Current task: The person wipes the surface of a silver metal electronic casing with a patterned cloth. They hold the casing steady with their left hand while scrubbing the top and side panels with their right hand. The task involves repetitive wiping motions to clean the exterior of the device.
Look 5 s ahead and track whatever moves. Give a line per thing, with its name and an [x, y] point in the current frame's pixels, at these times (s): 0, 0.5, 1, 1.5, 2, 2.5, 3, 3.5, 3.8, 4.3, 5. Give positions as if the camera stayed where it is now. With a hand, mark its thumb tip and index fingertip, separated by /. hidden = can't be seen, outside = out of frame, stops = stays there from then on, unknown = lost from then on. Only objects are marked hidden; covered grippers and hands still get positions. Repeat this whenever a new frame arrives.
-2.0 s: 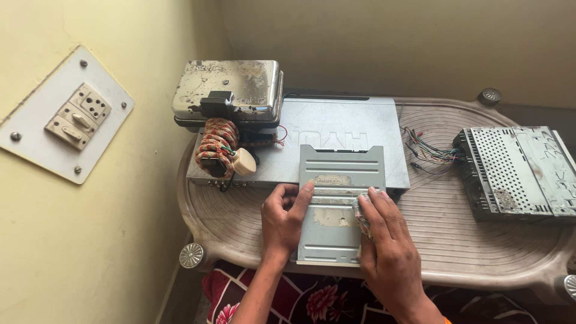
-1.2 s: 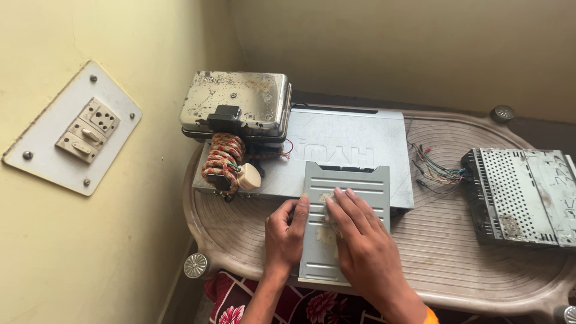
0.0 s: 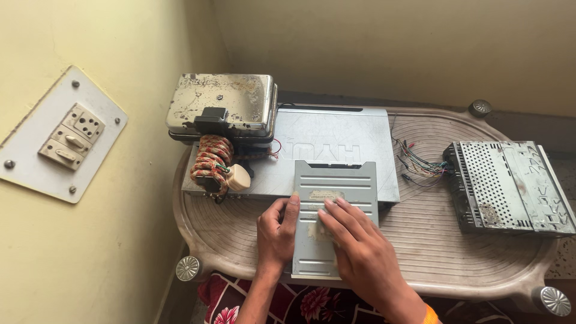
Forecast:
silver ribbed metal casing: [335, 221] [334, 221] [336, 221] [336, 221] [337, 222] [336, 224] [348, 227] [346, 225] [332, 224] stops
small patterned cloth: [326, 225] [339, 202] [308, 222] [297, 210] [295, 211] [293, 211] [334, 216] [310, 215] [297, 217] [340, 223] [298, 202]
left hand: [294, 198]/[302, 209] [294, 197]/[302, 210] [292, 198]/[301, 213] [287, 200]/[298, 215] [288, 201]/[296, 216] [287, 201]/[295, 212] [296, 203]/[304, 213] [295, 208]/[308, 212] [282, 203]/[299, 210] [292, 205]/[301, 215] [274, 203]/[300, 219]
right hand: [338, 236]/[323, 210] [341, 199]/[328, 176] [321, 233]/[304, 207] [312, 222]/[295, 198] [311, 259]/[294, 235] [307, 224]/[289, 202] [342, 231]/[327, 200] [320, 226]/[305, 199] [307, 230]/[292, 202] [348, 231]/[335, 204] [303, 226]/[291, 204]

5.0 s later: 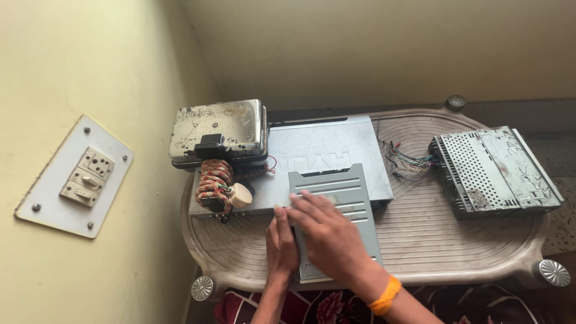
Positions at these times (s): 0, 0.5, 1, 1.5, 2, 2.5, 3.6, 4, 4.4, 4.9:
small patterned cloth: [297, 205] [326, 222] [347, 227] [319, 228] [290, 229] [301, 236] [355, 233] [331, 234] [293, 237] [359, 234]
left hand: [275, 209]/[302, 222] [295, 212]/[300, 217] [284, 211]/[301, 223] [280, 211]/[295, 215] [273, 210]/[294, 207] [275, 211]/[301, 222] [299, 211]/[300, 219] [281, 209]/[299, 220] [278, 210]/[298, 221] [301, 211]/[300, 214]
right hand: [305, 227]/[291, 207] [333, 231]/[319, 209] [360, 239]/[341, 213] [323, 240]/[308, 214] [297, 238]/[289, 202] [303, 243]/[295, 216] [368, 242]/[357, 225] [344, 239]/[329, 227] [307, 242]/[290, 232] [374, 245]/[357, 227]

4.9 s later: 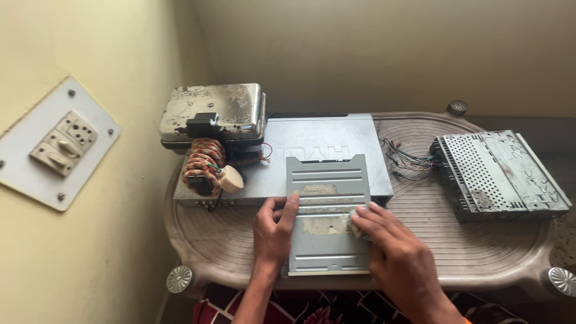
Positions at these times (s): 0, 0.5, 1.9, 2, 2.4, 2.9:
small patterned cloth: [356, 225] [314, 222] [316, 248] [317, 224] [290, 202] [302, 260]
left hand: [294, 196]/[294, 203] [277, 194]/[292, 210] [284, 200]/[295, 204] stops
right hand: [373, 238]/[355, 217] [328, 228]/[311, 211] [327, 254]/[307, 244] [334, 230]/[313, 221] [303, 208]/[287, 195] [323, 259]/[299, 255]

